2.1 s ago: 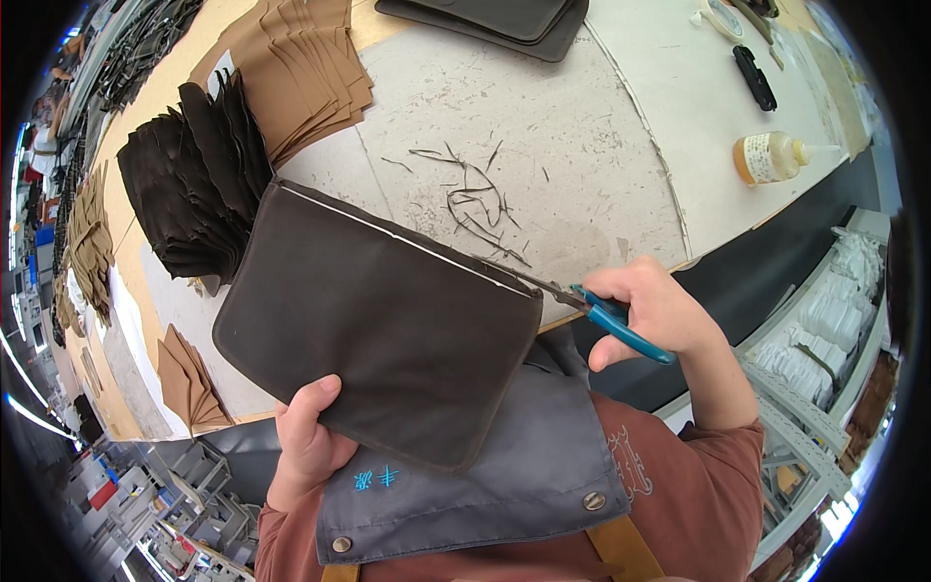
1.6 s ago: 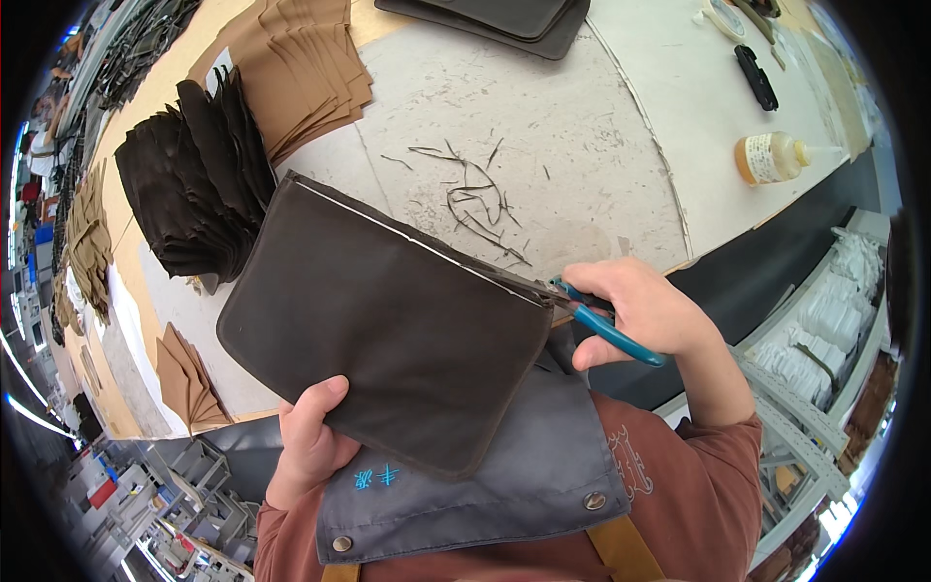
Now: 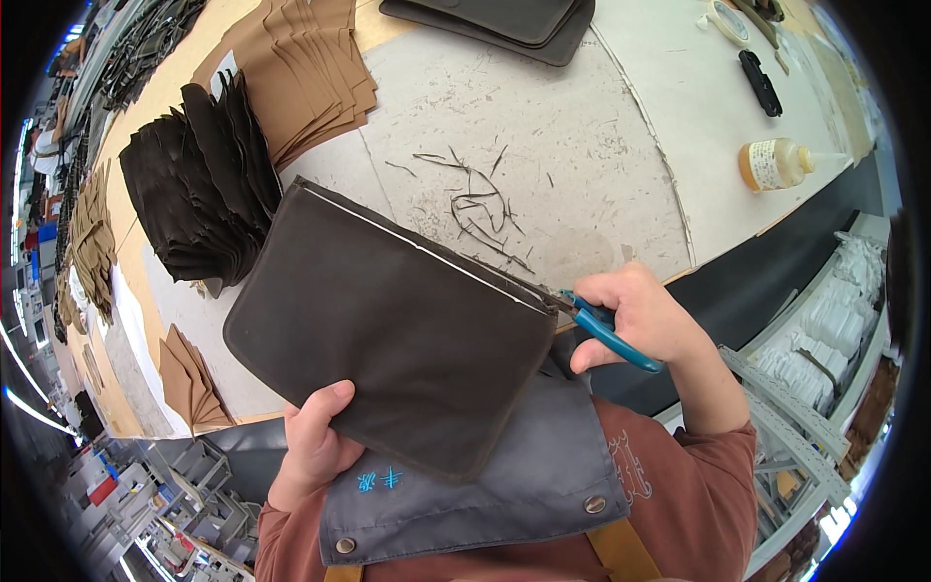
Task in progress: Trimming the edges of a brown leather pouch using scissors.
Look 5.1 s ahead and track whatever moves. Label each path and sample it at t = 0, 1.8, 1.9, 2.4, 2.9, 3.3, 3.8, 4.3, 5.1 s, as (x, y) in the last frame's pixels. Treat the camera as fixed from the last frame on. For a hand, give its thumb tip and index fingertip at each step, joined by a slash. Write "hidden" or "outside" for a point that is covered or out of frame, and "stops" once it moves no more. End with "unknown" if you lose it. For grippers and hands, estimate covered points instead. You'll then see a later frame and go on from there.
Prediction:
teal-handled scissors: (573, 310) (693, 202) (693, 201) (690, 199) (689, 188) (683, 181) (686, 186) (693, 238) (656, 218)
dark brown leather pouch: (388, 327) outside outside stops
dark brown leather pouch: hidden hidden hidden hidden (164, 262) (155, 232) (27, 305) (366, 293) (409, 306)
left hand: (339, 390)/(359, 337) (465, 1)/outside (468, 88)/(441, 29) (511, 234)/(537, 169) (219, 263)/(158, 264) (212, 255)/(209, 246) (59, 350)/(56, 331) (420, 399)/(476, 370) (306, 374)/(335, 263)
right hand: (564, 375)/(604, 325) (648, 201)/(654, 215) (648, 201)/(655, 213) (658, 194)/(658, 204) (658, 176)/(657, 194) (654, 179)/(652, 189) (652, 185)/(650, 189) (581, 349)/(599, 253) (518, 291)/(508, 212)

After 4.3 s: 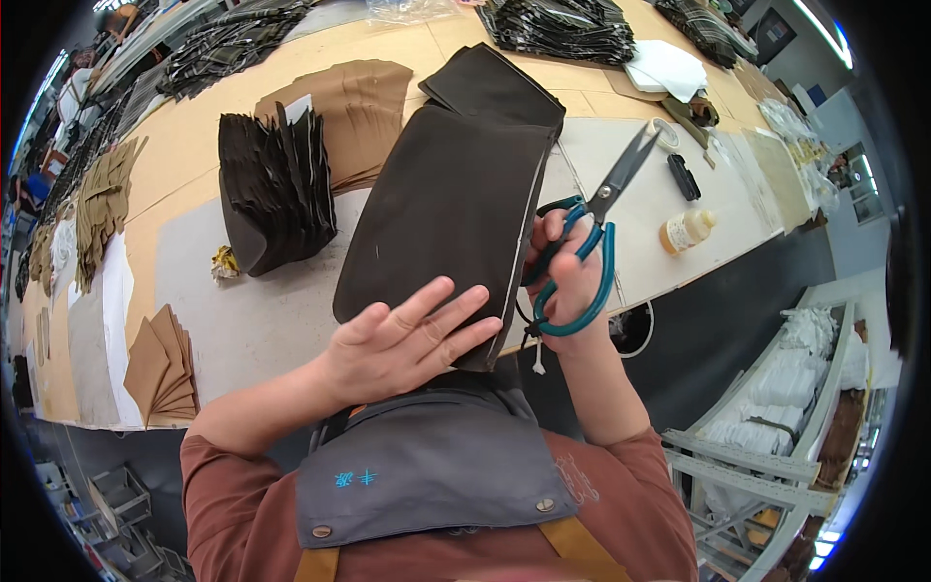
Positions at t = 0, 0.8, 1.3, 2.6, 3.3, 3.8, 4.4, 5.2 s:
teal-handled scissors: (596, 212) (581, 214) (540, 227) (509, 348) (515, 339) stops
dark brown leather pouch: (448, 226) (458, 250) (377, 284) (348, 306) (353, 306) stops
left hand: (439, 340)/(484, 309) (368, 297)/(387, 250) (322, 316)/(365, 301) (287, 332)/(329, 314) (292, 333)/(334, 316) (297, 331)/(341, 317) (302, 333)/(347, 319) (310, 335)/(350, 324)
right hand: (551, 259)/(555, 237) (513, 257)/(508, 221) (501, 270)/(514, 267) (493, 384)/(531, 364) (504, 381)/(541, 361) stops

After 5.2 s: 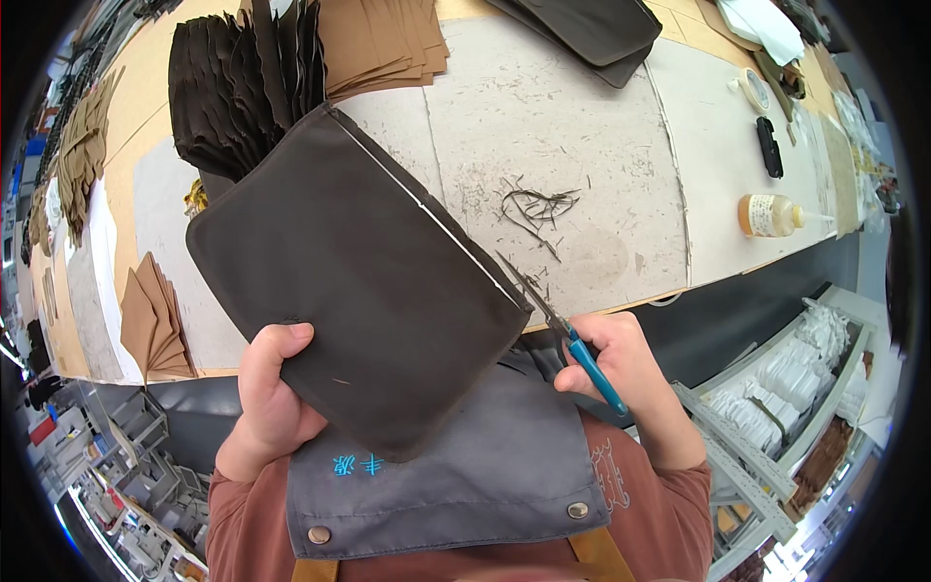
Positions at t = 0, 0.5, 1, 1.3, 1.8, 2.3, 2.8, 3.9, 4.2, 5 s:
dark brown leather pouch: (356, 281) (367, 286) (367, 285) (368, 283) (369, 283) (370, 282) (383, 288) stops
left hand: (289, 327)/(346, 301) (304, 334)/(358, 307) (306, 332)/(359, 303) (308, 330)/(359, 306) (308, 334)/(360, 305) (315, 334)/(361, 305) (332, 344)/(377, 311) (340, 343)/(388, 312) stops
right hand: (541, 391)/(588, 359) (537, 385)/(576, 342) (534, 387)/(580, 347) (533, 385)/(584, 350) (531, 381)/(584, 353) (531, 382)/(585, 353) (525, 375)/(578, 335) (528, 372)/(582, 342) (528, 371)/(582, 346) (530, 370)/(579, 349)

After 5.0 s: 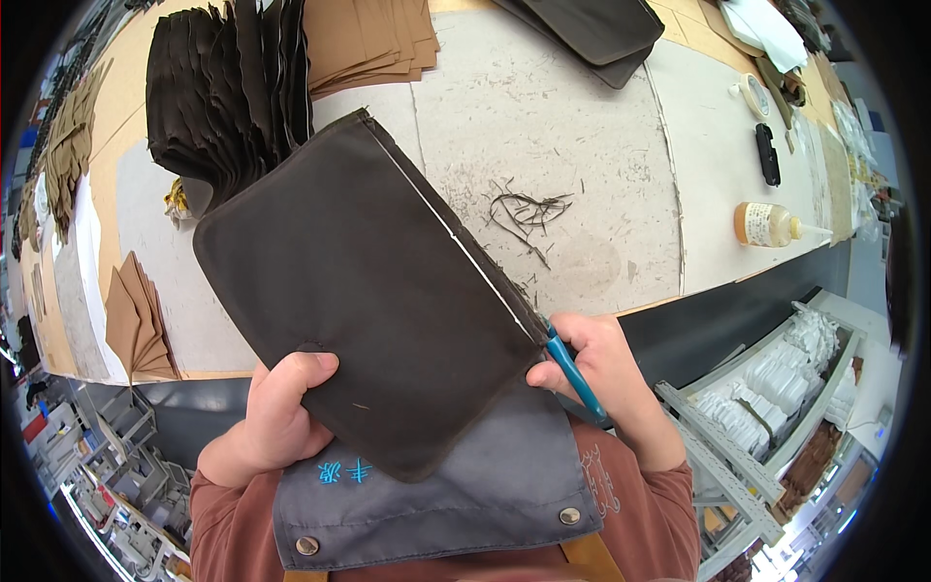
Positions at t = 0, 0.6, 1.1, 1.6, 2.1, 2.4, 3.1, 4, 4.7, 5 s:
teal-handled scissors: (550, 338) (543, 325) (544, 326) (543, 324) (540, 314) (540, 315) (544, 316) (539, 293) (539, 284) (540, 292)
dark brown leather pouch: (367, 295) (375, 298) (374, 296) (376, 294) (383, 294) (383, 293) (386, 293) hidden (396, 289) (394, 291)
left hand: (320, 358)/(365, 319) (332, 368)/(375, 329) (332, 368)/(373, 326) (331, 365)/(376, 326) (341, 371)/(384, 328) (343, 370)/(381, 324) (349, 370)/(387, 323) unknown
right hand: (516, 384)/(568, 361) (507, 375)/(565, 344) (508, 374)/(565, 351) (509, 374)/(561, 353) (505, 369)/(561, 342) (505, 370)/(559, 343) (510, 368)/(563, 345) (504, 343)/(557, 324) (507, 335)/(556, 321) (503, 343)/(557, 317)

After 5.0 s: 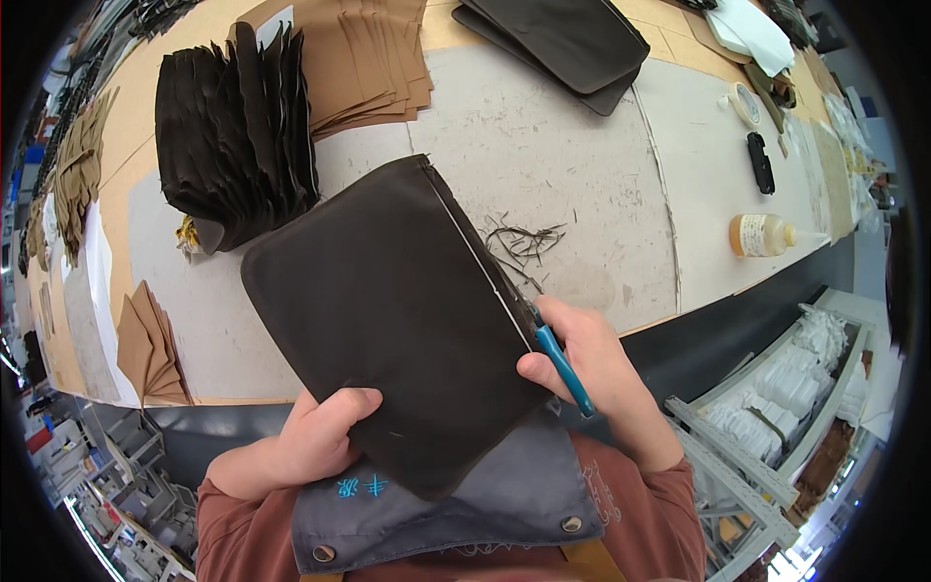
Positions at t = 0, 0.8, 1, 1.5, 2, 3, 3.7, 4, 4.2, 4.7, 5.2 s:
teal-handled scissors: (537, 320) (538, 318) (537, 318) (534, 300) (535, 298) (528, 281) (527, 279) (524, 269) (525, 268) (521, 245) (518, 241)
dark brown leather pouch: (399, 324) (400, 321) (400, 320) (407, 322) (407, 320) (409, 319) stops
left hand: (371, 402)/(408, 355) (372, 398)/(405, 348) (370, 400)/(407, 348) (377, 401)/(413, 351) (380, 402)/(417, 352) (386, 405)/(424, 357) (389, 404)/(426, 353) stops
right hand: (502, 370)/(555, 343) (501, 365)/(557, 349) (501, 364)/(557, 349) (497, 354)/(551, 325) (497, 348)/(552, 332) (489, 329)/(544, 316) (489, 327)/(544, 316) (486, 312)/(548, 307) (488, 312)/(548, 310) (479, 292)/(544, 279) (477, 288)/(545, 286)

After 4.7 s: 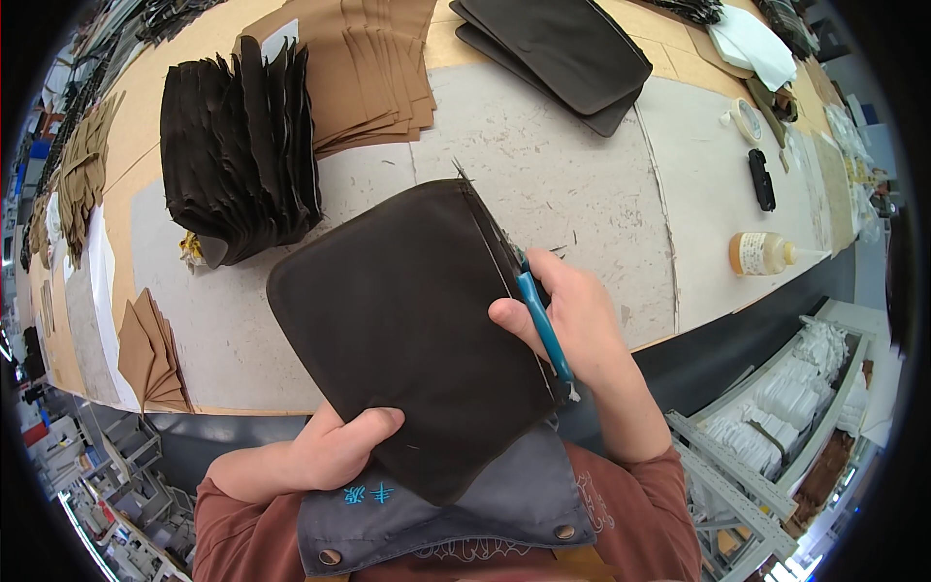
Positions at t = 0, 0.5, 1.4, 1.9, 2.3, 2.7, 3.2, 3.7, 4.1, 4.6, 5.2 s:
teal-handled scissors: (519, 269) (516, 265) (634, 237) (628, 262) (511, 256) (461, 345) (481, 371) (542, 401) (534, 404) stops
dark brown leather pouch: (416, 339) (414, 338) (339, 313) (379, 348) (415, 395) (397, 463) (410, 491) (416, 484) (419, 477) (415, 472) (410, 471)
left hand: (393, 424)/(429, 370) (392, 423)/(427, 366) (361, 405)/(386, 373) (324, 419)/(386, 373) (318, 465)/(387, 401) (206, 328)/(337, 333) (373, 416)/(404, 393) (379, 420)/(409, 391) (377, 414)/(403, 386) (376, 410)/(405, 382) (377, 404)/(412, 383)
right hand: (478, 316)/(542, 302) (475, 312)/(543, 308) (613, 250)/(641, 274) (583, 283)/(615, 291) (493, 348)/(531, 316) (449, 425)/(483, 393) (459, 444)/(493, 421) (542, 485)/(558, 385) (534, 471)/(562, 399) (532, 468)/(576, 398) (528, 469)/(580, 405)

